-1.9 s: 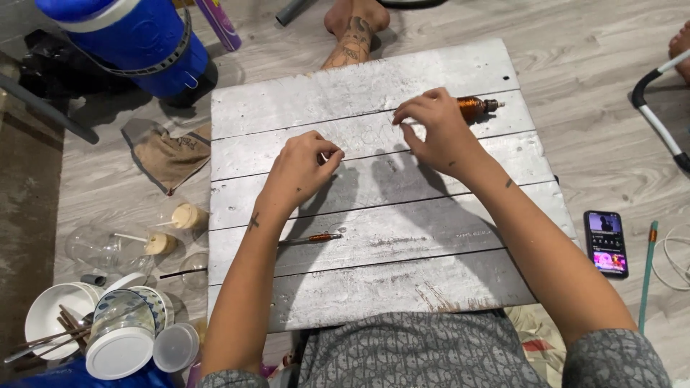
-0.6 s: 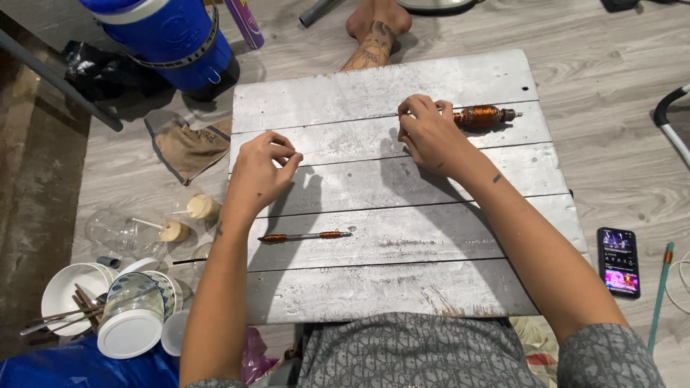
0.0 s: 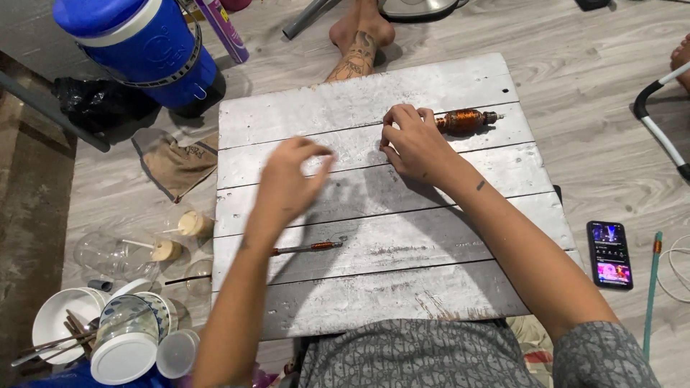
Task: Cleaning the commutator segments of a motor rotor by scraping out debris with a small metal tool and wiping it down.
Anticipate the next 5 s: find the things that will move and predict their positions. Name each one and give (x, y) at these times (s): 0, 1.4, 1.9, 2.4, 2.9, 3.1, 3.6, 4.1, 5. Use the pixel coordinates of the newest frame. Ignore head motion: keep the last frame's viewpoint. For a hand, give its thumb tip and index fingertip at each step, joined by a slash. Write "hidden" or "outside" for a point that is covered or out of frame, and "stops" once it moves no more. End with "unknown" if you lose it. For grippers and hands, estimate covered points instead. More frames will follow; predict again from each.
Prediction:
left hand: (331, 161)/(330, 156) (347, 160)/(352, 153) (344, 158)/(347, 153) (341, 162)/(350, 148) (333, 150)/(305, 186) (336, 162)/(318, 172) (378, 165)/(373, 155) (371, 152)/(368, 138) (370, 143)/(369, 166)
right hand: (388, 148)/(391, 145) (357, 154)/(363, 151) (398, 104)/(401, 107) (392, 112)/(394, 108) (345, 139)/(344, 139) (348, 138)/(348, 139) (373, 144)/(373, 143) (390, 145)/(386, 146) (418, 150)/(423, 147)

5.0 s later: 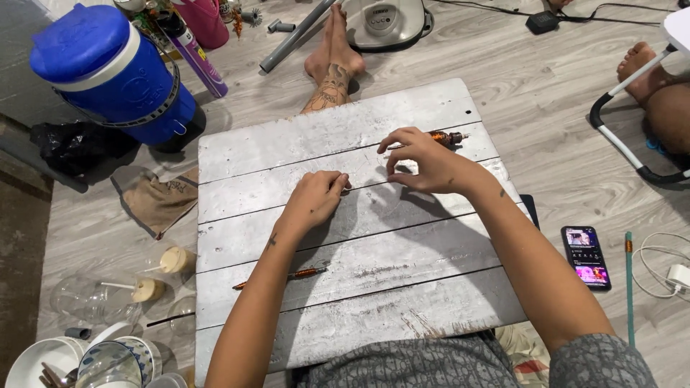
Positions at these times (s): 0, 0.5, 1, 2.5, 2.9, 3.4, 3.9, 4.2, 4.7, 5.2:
orange and silver pen-like tool: (291, 276) (291, 276) (291, 276) (291, 276) (291, 276) (291, 276) (291, 276) (290, 270) (380, 288) (451, 280)
left hand: (344, 176)/(345, 198) (343, 175)/(346, 185) (320, 165)/(328, 152) (330, 165)/(342, 157) (338, 185)/(348, 172) (327, 153)/(343, 147) (316, 161)/(326, 154) (314, 159)/(323, 155) (309, 151)/(316, 147) (311, 141)/(314, 132)
right hand: (390, 181)/(395, 177) (389, 191)/(389, 186) (393, 186)/(390, 182) (358, 232)/(349, 225) (368, 233)/(351, 227) (372, 234)/(334, 217) (331, 260)/(315, 252) (315, 259)/(305, 256) (385, 274)/(382, 268) (451, 263)/(443, 257)

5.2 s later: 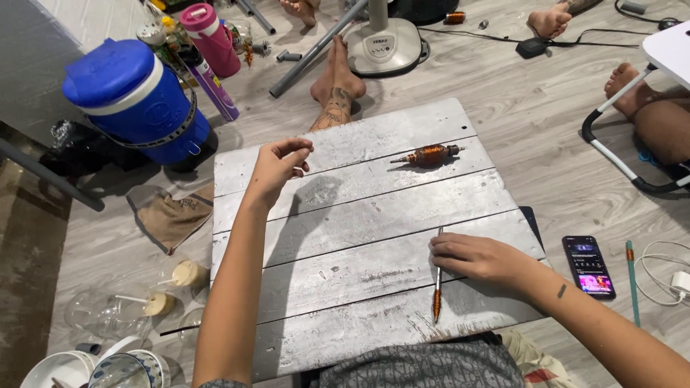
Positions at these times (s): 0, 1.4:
copper-wound motor rotor: (430, 155) (332, 177)
left hand: (307, 152)/(310, 145) (286, 245)/(319, 247)
right hand: (442, 264)/(434, 259) (326, 179)/(323, 176)

